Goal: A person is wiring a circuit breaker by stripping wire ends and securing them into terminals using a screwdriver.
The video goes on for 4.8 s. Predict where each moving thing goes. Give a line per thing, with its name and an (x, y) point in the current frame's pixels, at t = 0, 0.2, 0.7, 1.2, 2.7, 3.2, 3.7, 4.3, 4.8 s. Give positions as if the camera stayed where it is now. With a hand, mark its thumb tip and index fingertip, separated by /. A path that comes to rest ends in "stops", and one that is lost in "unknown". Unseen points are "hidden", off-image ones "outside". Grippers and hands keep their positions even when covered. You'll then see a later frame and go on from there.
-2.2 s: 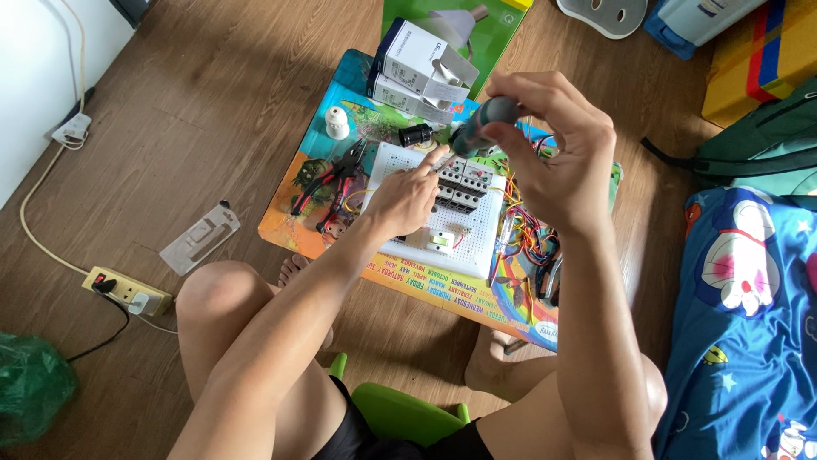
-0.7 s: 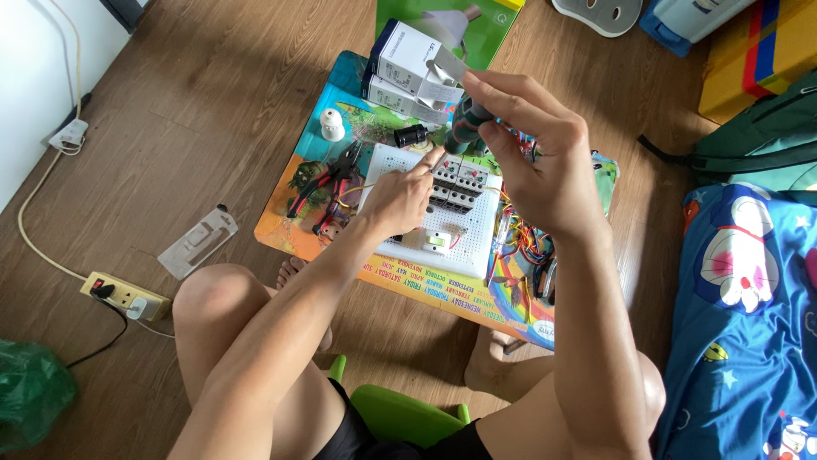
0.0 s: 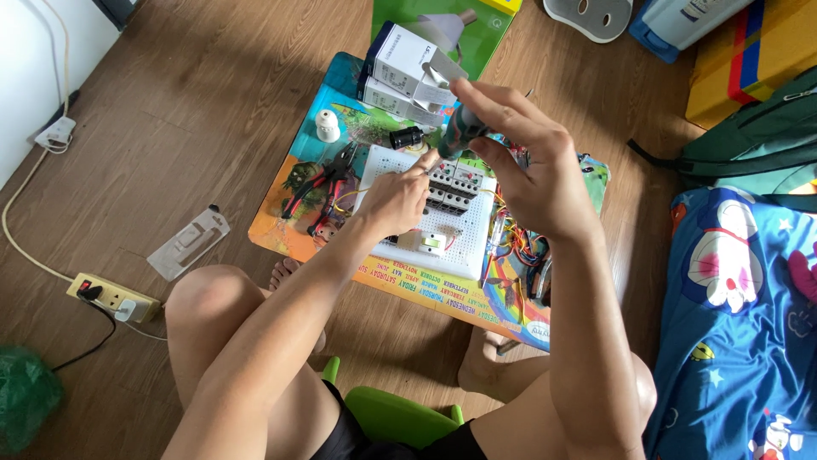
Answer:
right hand: (473, 138)/(458, 90) (457, 129)/(466, 78) (489, 122)/(484, 71) (480, 112)/(486, 74) (444, 113)/(486, 77) (471, 126)/(463, 89) (486, 113)/(480, 70) (440, 120)/(473, 73) (457, 137)/(475, 83)

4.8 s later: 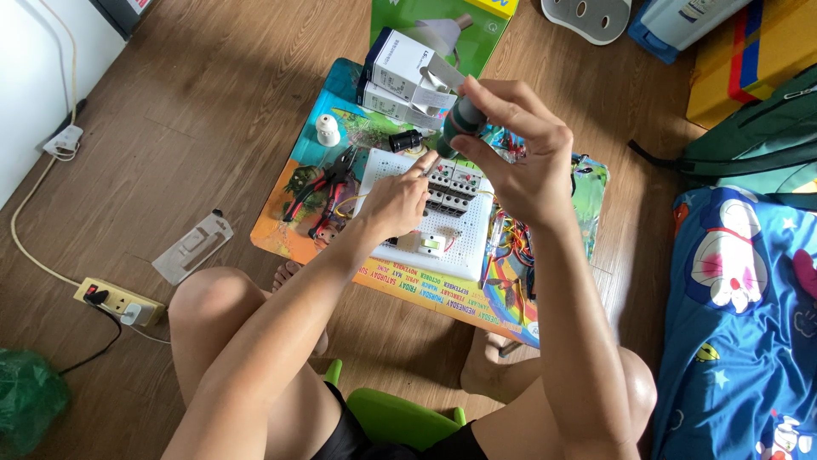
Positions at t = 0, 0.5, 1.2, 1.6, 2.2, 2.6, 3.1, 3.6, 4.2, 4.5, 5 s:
right hand: (451, 139)/(465, 86) (464, 129)/(464, 77) (481, 123)/(474, 84) (465, 111)/(482, 75) (486, 123)/(485, 88) (473, 108)/(501, 77) (476, 114)/(486, 78) (489, 121)/(481, 88) (455, 110)/(477, 82) (477, 130)/(476, 100) (436, 126)/(468, 91)

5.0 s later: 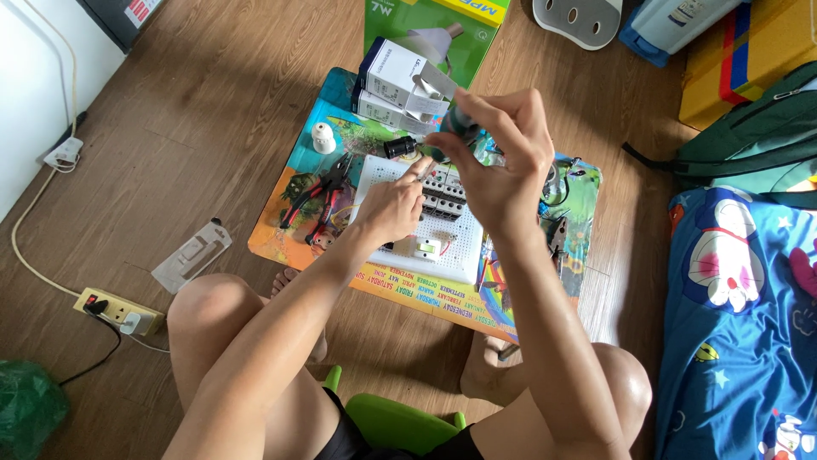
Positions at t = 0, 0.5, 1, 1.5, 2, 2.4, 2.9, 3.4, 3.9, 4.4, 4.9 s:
right hand: (427, 131)/(456, 97) (453, 121)/(475, 83) (461, 137)/(455, 87) (429, 125)/(466, 86) (441, 140)/(450, 101) (427, 127)/(458, 90) (448, 125)/(464, 93) (439, 118)/(464, 101) (453, 142)/(467, 94) (446, 141)/(463, 108) (438, 131)/(464, 96)

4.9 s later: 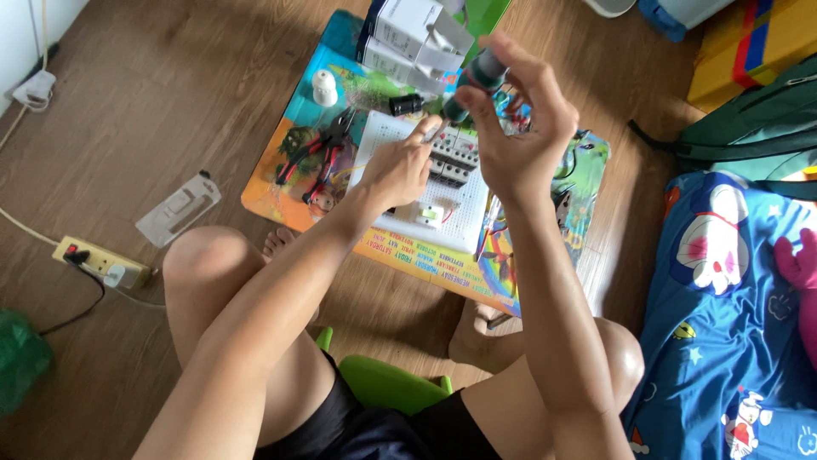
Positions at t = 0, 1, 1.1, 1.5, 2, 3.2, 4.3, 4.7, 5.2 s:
green and black screwdriver: (460, 103) (481, 105) (488, 108) (646, 43) (614, 128) (510, 209) (540, 173) stops
red and black long-nose pliers: (325, 144) (325, 144) (325, 144) (325, 144) (325, 144) (333, 137) (337, 125) (336, 133) (334, 143)
yellow wire: hidden hidden hidden hidden (405, 164) (386, 158) (386, 158) (418, 158) (399, 181)
left hand: (426, 158)/(419, 169) (429, 161)/(417, 170) (430, 161)/(417, 171) (430, 163)/(413, 172) (388, 163)/(383, 153) (334, 182)/(333, 175) (338, 164)/(338, 161) (346, 170)/(366, 143) (327, 171)/(315, 149)
right hand: (460, 83)/(493, 42) (466, 83)/(495, 53) (468, 84)/(494, 52) (460, 91)/(486, 38) (567, 85)/(613, 30) (498, 126)/(515, 107) (375, 209)/(365, 183) (378, 183)/(365, 144) (381, 187)/(371, 184)

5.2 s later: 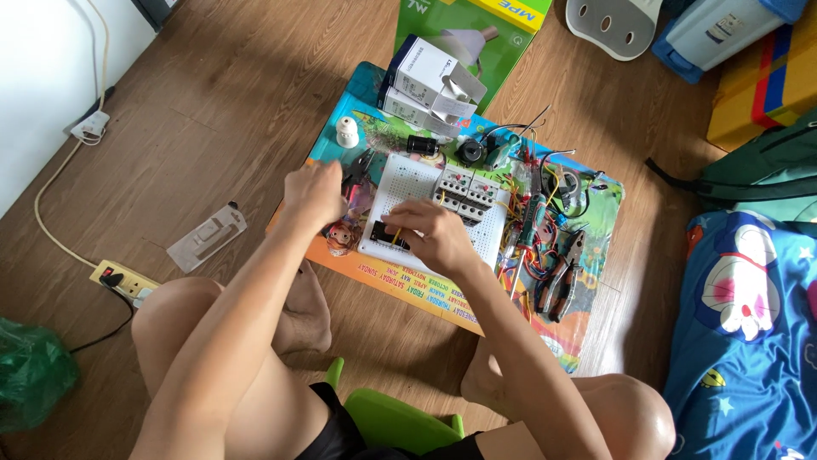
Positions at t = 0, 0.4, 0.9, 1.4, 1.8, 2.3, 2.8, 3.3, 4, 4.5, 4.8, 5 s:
red and black long-nose pliers: (351, 183) (351, 183) (363, 169) (399, 232) (407, 226) (420, 257) (419, 262) (420, 263) (420, 254) (428, 263) stops
yellow wire: (411, 220) (409, 212) (410, 205) (446, 207) (455, 206) stops
left hand: (344, 207)/(334, 187) (351, 206)/(336, 193) (373, 186)/(356, 211) (381, 257)/(361, 262) (395, 253)/(369, 256) (396, 263)/(360, 290) (393, 266)/(357, 291) (394, 265)/(357, 292) (403, 270)/(373, 299) (404, 270)/(371, 292) (405, 262)/(370, 292) (404, 262)/(369, 291)
right hand: (394, 226)/(384, 223) (413, 252)/(408, 249) (422, 249)/(411, 246) (478, 211)/(466, 215) (489, 210)/(477, 215) (475, 221)/(470, 225) (474, 221)/(466, 222) (473, 223)/(465, 228) (470, 220)/(466, 227) (473, 221)/(467, 224) stops

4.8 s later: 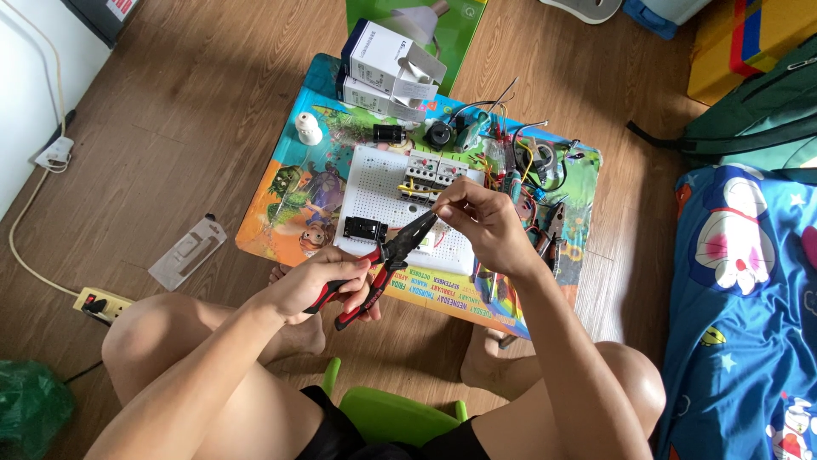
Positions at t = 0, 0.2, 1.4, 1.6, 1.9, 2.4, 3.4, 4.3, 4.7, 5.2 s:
red and black long-nose pliers: (384, 257) (384, 257) (385, 256) (386, 255) (383, 251) (384, 245) (380, 234) (386, 248) (382, 226) (317, 185)
left hand: (371, 259)/(339, 293) (369, 259)/(337, 293) (372, 259)/(340, 291) (374, 258)/(342, 292) (379, 266)/(353, 297) (378, 263)/(361, 292) (380, 263)/(358, 267) (382, 262)/(362, 293) (381, 254)/(361, 260) (324, 202)/(312, 230)
right hand: (440, 208)/(433, 211) (442, 206)/(434, 208) (446, 206)/(440, 211) (444, 206)/(438, 211) (443, 205)/(438, 212) (444, 199)/(438, 203) (445, 198)/(438, 208) (446, 202)/(442, 207) (449, 195)/(441, 200) (454, 189)/(450, 186)

